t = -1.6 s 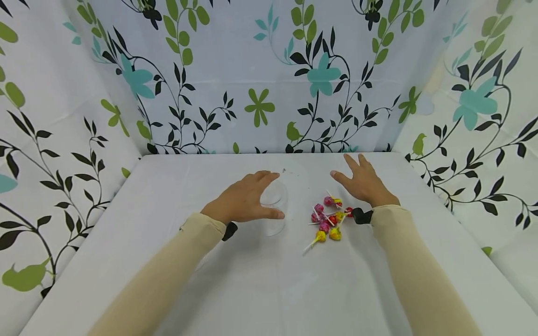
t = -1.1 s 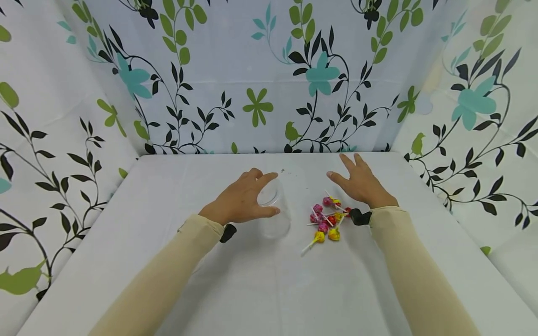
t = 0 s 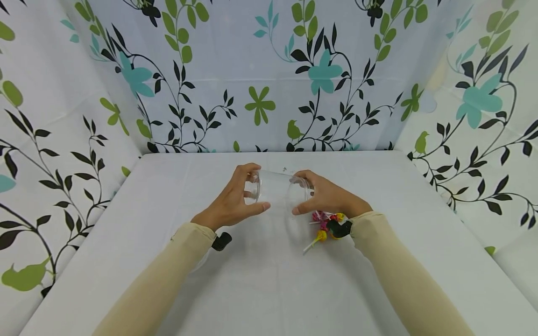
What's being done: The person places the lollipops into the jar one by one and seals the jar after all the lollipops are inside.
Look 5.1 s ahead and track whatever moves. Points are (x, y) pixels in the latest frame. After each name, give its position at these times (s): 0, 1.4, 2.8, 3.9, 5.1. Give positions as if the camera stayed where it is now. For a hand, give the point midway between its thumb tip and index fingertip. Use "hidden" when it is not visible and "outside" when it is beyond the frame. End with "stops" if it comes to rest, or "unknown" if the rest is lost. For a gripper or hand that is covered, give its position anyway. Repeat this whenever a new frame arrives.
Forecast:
clear plastic jar: (278, 189) (271, 208) (276, 209) stops
pink lollipop: (324, 225) (324, 225) (326, 225) (307, 180) (292, 191)
left hand: (261, 186) (265, 200) (271, 196) stops
right hand: (287, 193) (263, 198) (311, 214) (315, 169) (296, 181)

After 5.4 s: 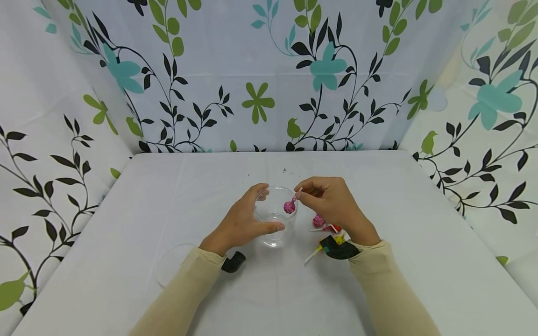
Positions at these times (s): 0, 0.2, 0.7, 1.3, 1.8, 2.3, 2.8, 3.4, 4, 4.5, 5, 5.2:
pink lollipop: (290, 205) (289, 208) (275, 219) hidden hidden hidden hidden hidden hidden hidden hidden hidden
yellow lollipop: (344, 222) (344, 222) (344, 222) (344, 222) (344, 222) (346, 223) (341, 215) (333, 188) (310, 187) (295, 196) (289, 202) (290, 204)
right hand: (292, 194) (290, 196) (300, 190) (331, 193) (346, 214) (347, 220) (346, 207) (341, 181) (320, 178) (303, 187) (296, 193) (296, 194)

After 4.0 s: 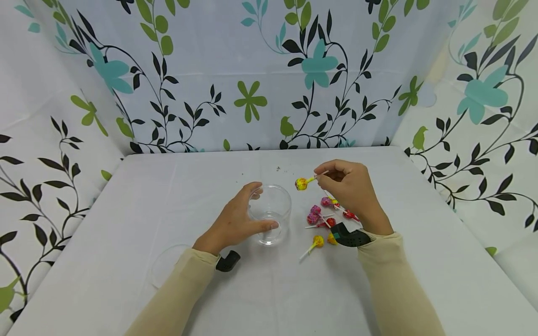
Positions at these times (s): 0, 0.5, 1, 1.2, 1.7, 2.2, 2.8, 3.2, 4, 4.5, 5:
yellow lollipop: (303, 184) (288, 194) (282, 200) (283, 202) (273, 216) stops
pink lollipop: (326, 202) (326, 202) (326, 202) (326, 202) (326, 202) (326, 202) (326, 202) (325, 202) (319, 186) (300, 186) (284, 197)
right hand: (313, 175) (296, 184) (289, 190) (290, 192) (303, 184) (327, 189) (333, 208) (332, 202) (329, 177) (313, 174) (294, 184)

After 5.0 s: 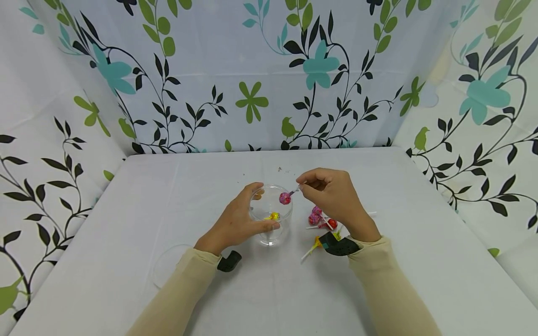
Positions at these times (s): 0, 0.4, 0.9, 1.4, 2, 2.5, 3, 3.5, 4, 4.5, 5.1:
pink lollipop: (286, 198) (283, 207) (279, 227) stops
yellow lollipop: (336, 203) (336, 203) (336, 203) (336, 203) (335, 203) (334, 201) (331, 184) (317, 177) (294, 189) (283, 198) (262, 236)
right hand: (295, 185) (290, 193) (297, 188) (326, 180) (328, 198) (328, 202) (323, 185) (310, 179) (288, 189) (277, 200) (305, 184)

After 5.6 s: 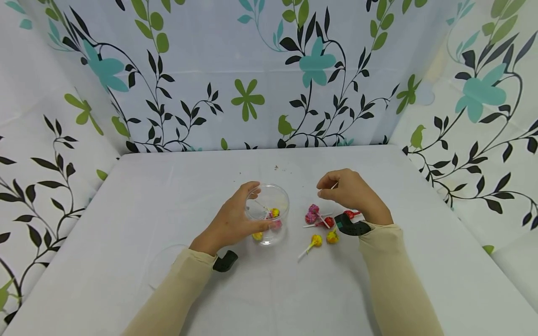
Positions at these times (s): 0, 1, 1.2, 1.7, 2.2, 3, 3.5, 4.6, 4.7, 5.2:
pink lollipop: (314, 209) (314, 209) (311, 207) (308, 204) (308, 205) (302, 213) (300, 211) (302, 198) (301, 193) (290, 186)
pink lollipop: (310, 217) (310, 217) (310, 217) (307, 216) (307, 215) (304, 223) stops
right hand: (314, 192) (312, 213) (312, 213) (308, 209) (305, 205) (307, 210) (306, 215) (306, 188) (306, 184) (300, 177)

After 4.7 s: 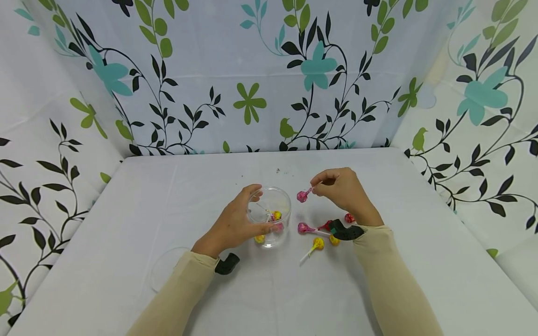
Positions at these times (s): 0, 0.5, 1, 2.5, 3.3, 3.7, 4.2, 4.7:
pink lollipop: (303, 196) (292, 188) (285, 196) (270, 235) stops
red lollipop: (350, 218) (350, 218) (350, 218) (350, 218) (351, 219) (348, 220) (346, 209) (338, 193)
right hand: (307, 187) (301, 180) (293, 187) (348, 201) (351, 218) (348, 221) (345, 207) (340, 190)

